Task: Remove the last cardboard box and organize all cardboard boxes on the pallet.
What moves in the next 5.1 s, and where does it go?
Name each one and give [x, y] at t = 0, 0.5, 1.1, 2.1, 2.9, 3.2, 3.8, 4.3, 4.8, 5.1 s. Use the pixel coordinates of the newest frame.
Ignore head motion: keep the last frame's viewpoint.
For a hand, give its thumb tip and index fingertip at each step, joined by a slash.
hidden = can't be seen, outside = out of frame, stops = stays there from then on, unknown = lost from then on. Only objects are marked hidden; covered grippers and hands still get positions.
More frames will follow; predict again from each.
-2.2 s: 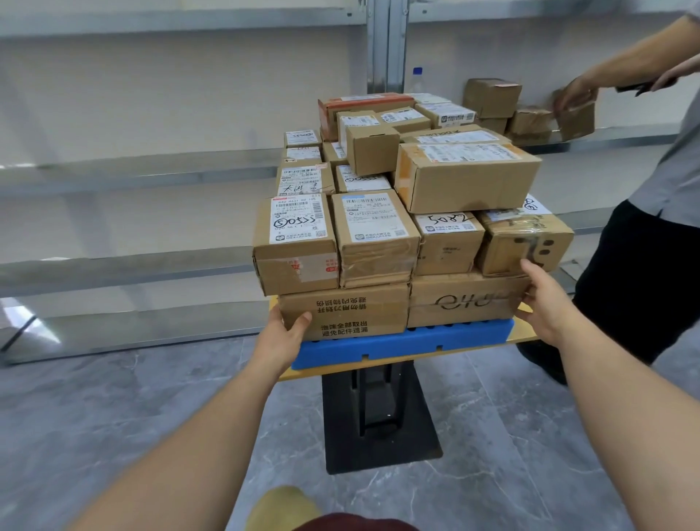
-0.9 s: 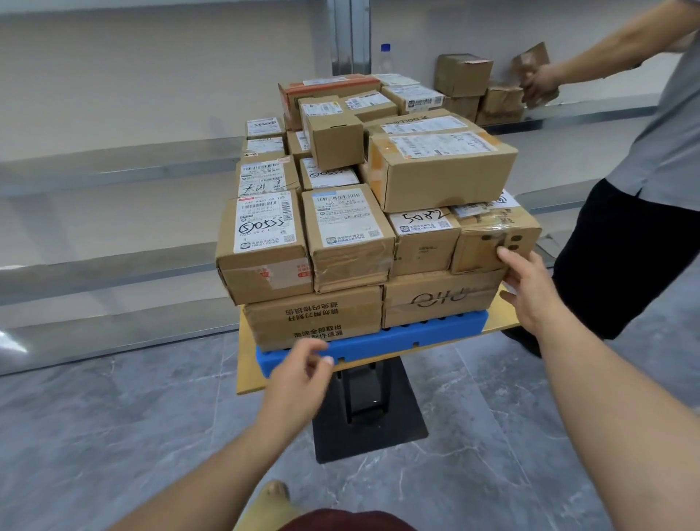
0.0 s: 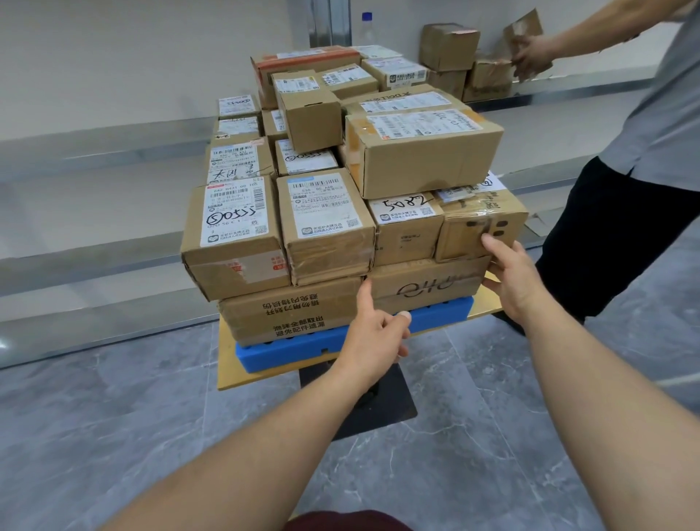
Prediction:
left hand: [408, 310]/[364, 273] [236, 317]/[223, 310] [192, 278]/[217, 267] [161, 252]/[175, 244] [161, 200]/[156, 188] [146, 165]/[136, 150] [108, 150]/[98, 132] [127, 129]/[121, 112] [168, 116]/[166, 97] [183, 113]/[187, 92]
right hand: [480, 237]/[481, 233] [509, 217]/[484, 222] [508, 214]/[478, 218] [496, 196]/[523, 187] [222, 168]/[232, 135] [179, 145]/[185, 125] [113, 149]/[127, 138] [134, 128]/[147, 119] [174, 119]/[185, 112] [188, 113]/[200, 105]

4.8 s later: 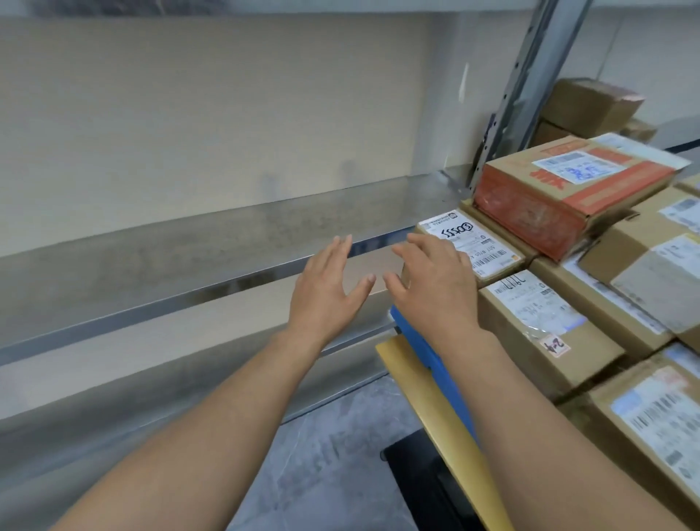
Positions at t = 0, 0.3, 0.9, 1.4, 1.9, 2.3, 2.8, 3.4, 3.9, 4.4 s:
left hand: [369, 272]/[345, 231] [377, 258]/[365, 215] [389, 253]/[393, 213] [414, 258]/[429, 255] [419, 242]/[427, 196] [458, 270]/[479, 250] [468, 284]/[497, 243] [587, 413]/[636, 380] outside outside
right hand: [391, 284]/[399, 263] [404, 266]/[417, 249] [436, 275]/[483, 245] [466, 289]/[495, 276] [490, 313]/[546, 288] [500, 330]/[548, 304] [522, 339]/[588, 303] [625, 450]/[671, 408] outside outside

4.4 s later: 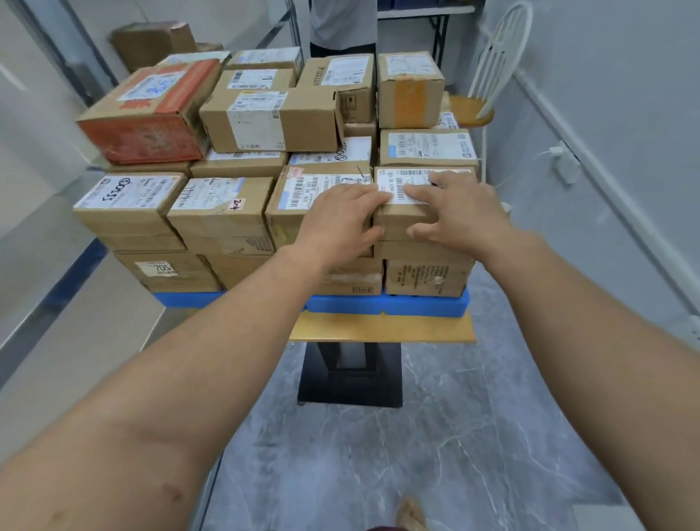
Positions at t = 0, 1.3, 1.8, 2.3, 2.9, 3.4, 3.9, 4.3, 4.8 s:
left hand: [384, 223]/[388, 184] [408, 298]/[382, 268] [404, 305]/[378, 273] [282, 328]/[266, 303] [151, 286]/[126, 263] [159, 290]/[137, 254] [166, 296]/[126, 268] [118, 230]/[77, 192] [36, 127]/[63, 128]
right hand: [404, 224]/[405, 177] [457, 292]/[456, 261] [451, 291]/[450, 262] [411, 329]/[431, 308] [243, 297]/[260, 280] [247, 298]/[264, 275] [264, 292]/[276, 270] [227, 216]/[238, 195] [167, 133]/[185, 125]

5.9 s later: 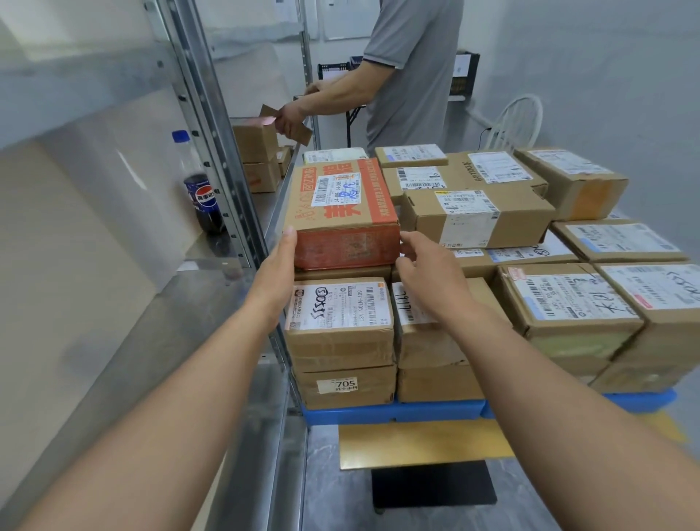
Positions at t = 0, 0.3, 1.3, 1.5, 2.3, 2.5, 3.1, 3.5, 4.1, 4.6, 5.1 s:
red-printed cardboard box: [341, 212] [343, 211] [336, 212] [336, 212] [312, 214] stops
long cardboard box with wraparound white label: [477, 218] [477, 218] [458, 219] stops
cardboard box with orange tape: [572, 183] [572, 183] [572, 183] [572, 183] [572, 183] [565, 182] [540, 189] [528, 193] [547, 175] stops
left hand: [290, 224]/[314, 231] [283, 216]/[308, 223] [299, 210]/[307, 216] [304, 192]/[307, 205] [564, 141]/[535, 125] [586, 152]/[556, 134] [597, 174]/[575, 173] [590, 182]/[570, 168] [507, 169]/[495, 168] [496, 169]/[478, 187] [433, 133]/[428, 129]
right hand: [402, 253]/[395, 228] [406, 237]/[404, 222] [512, 196]/[521, 198] [525, 191]/[538, 191] [612, 141]/[613, 130] [615, 147]/[615, 139] [601, 167]/[591, 177] [601, 168]/[591, 175] [521, 139]/[515, 146] [484, 151]/[469, 156] [455, 130]/[445, 121]

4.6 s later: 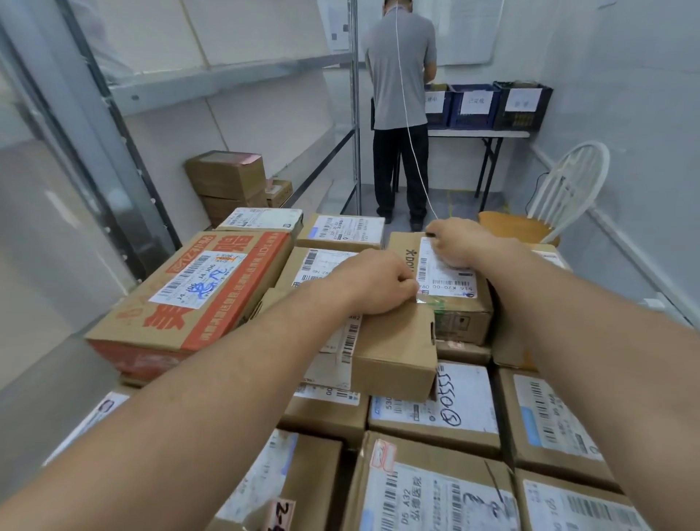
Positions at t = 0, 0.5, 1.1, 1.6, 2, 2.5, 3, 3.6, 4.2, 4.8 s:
left hand: [416, 279]/[397, 295] [347, 217]/[354, 207] [310, 219]/[319, 228] [241, 207]/[241, 203] [236, 215]/[238, 224] [241, 217]/[243, 209] [230, 243]/[237, 215] [177, 516]/[185, 436] [208, 520]/[223, 452] [117, 460]/[108, 406]
right hand: [440, 237]/[428, 238] [396, 209]/[395, 194] [372, 221]/[372, 232] [293, 205]/[297, 200] [289, 208]/[290, 224] [285, 211]/[291, 212] [265, 232]/[267, 214] outside/[309, 424] outside/[375, 489] outside/[320, 480]

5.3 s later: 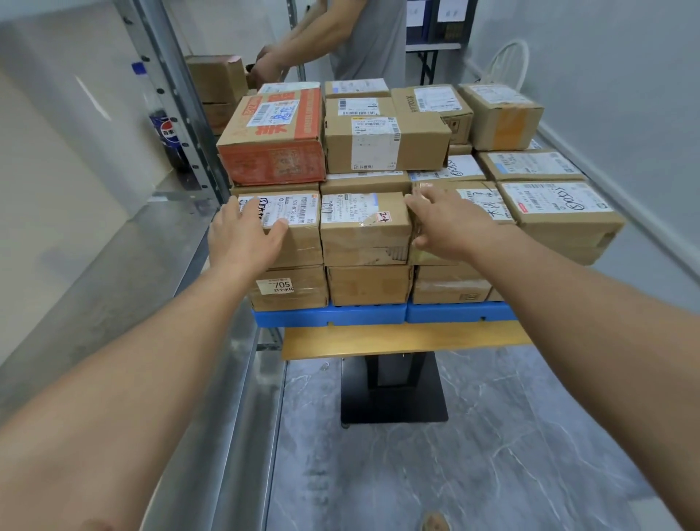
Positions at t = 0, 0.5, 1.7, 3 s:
left hand: [280, 215]/[254, 199] [386, 227]/[366, 186] [530, 230]/[519, 192] [586, 161]/[556, 139]
right hand: [414, 239]/[408, 201] [509, 239]/[502, 198] [587, 257]/[601, 200] [575, 224]/[560, 204]

